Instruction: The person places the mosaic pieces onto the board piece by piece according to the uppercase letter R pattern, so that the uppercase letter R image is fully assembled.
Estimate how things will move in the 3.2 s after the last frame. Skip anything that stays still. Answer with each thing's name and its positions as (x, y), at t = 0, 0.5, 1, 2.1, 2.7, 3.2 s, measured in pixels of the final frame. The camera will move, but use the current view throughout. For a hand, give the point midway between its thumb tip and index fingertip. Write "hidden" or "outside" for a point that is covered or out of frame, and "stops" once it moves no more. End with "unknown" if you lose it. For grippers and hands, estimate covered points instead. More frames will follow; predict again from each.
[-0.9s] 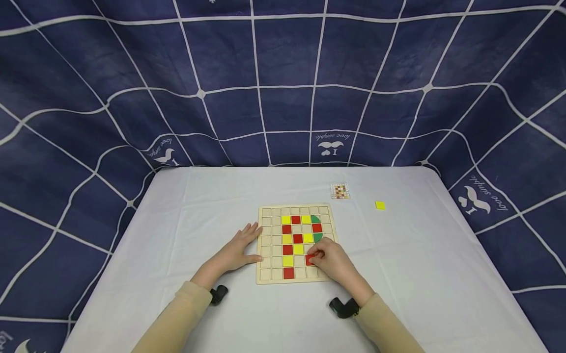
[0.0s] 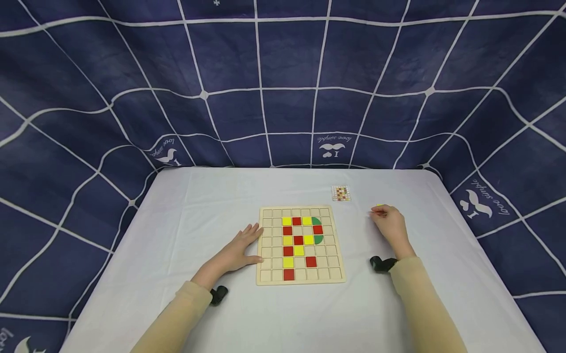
yellow square mosaic tile: (380, 207) (381, 208) (380, 210) (345, 238) (327, 268) hidden
right hand: (372, 214) (380, 209) (379, 212) (344, 241) (324, 271) unknown

